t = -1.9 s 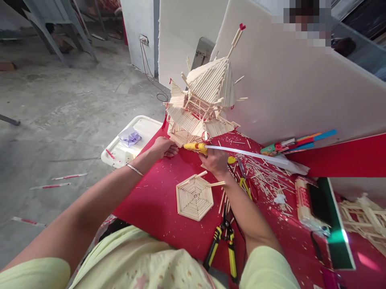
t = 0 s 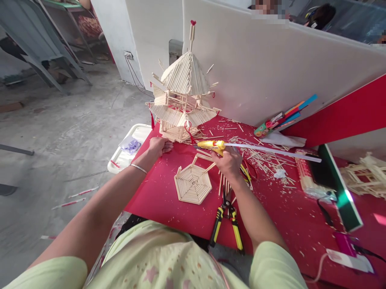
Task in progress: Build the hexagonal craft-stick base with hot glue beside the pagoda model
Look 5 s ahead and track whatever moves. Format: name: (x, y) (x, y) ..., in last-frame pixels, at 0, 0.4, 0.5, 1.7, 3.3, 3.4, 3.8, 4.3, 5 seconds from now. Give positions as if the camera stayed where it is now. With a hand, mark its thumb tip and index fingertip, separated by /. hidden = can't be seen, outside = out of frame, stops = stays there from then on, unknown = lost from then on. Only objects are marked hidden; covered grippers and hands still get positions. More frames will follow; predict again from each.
yellow hot glue gun: (213, 145) (213, 145) (213, 145) (277, 190) (250, 174) stops
right hand: (214, 150)/(218, 151) (212, 150)/(217, 150) (213, 150)/(218, 151) (281, 198)/(272, 206) unknown

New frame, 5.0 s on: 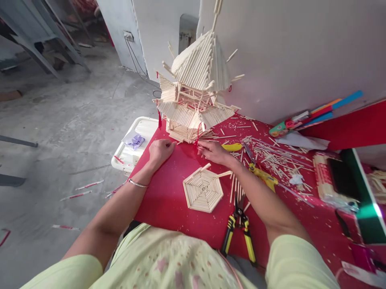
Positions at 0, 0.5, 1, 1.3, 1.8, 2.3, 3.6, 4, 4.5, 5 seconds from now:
left hand: (174, 143)/(169, 150) (175, 168)/(176, 166) (185, 187)/(193, 173) (180, 181)/(189, 174) (180, 184)/(188, 179) (185, 184)/(187, 177) stops
right hand: (200, 150)/(193, 142) (256, 192)/(249, 178) (214, 218)/(217, 202) (210, 217)/(212, 203) (212, 216)/(214, 203) (213, 209)/(224, 195) (213, 212)/(220, 194) stops

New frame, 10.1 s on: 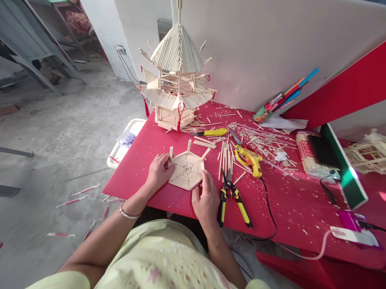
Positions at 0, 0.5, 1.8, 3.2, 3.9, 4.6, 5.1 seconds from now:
left hand: (172, 164)/(174, 161) (171, 163)/(173, 159) (169, 162)/(171, 158) stops

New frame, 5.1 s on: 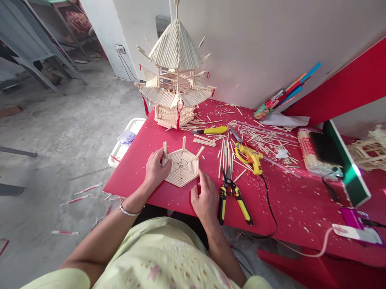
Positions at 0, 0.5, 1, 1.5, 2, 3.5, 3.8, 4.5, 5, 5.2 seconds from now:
left hand: (168, 161)/(169, 155) (168, 161)/(169, 155) (168, 161)/(169, 155) (168, 161)/(169, 156) (168, 161)/(169, 155) (167, 162)/(168, 155) (165, 167)/(168, 154) (168, 131)/(167, 131) (168, 135)/(168, 137) (162, 131)/(163, 131)

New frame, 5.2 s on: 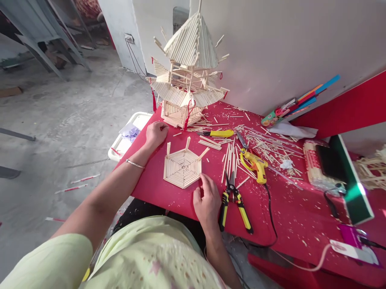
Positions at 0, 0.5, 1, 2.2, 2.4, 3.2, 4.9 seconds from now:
left hand: (168, 129)/(168, 129) (164, 125)/(162, 122) (162, 123)/(160, 123) (164, 128)/(163, 128) (164, 127)/(163, 125) (165, 118)/(162, 118) (163, 117)/(164, 116)

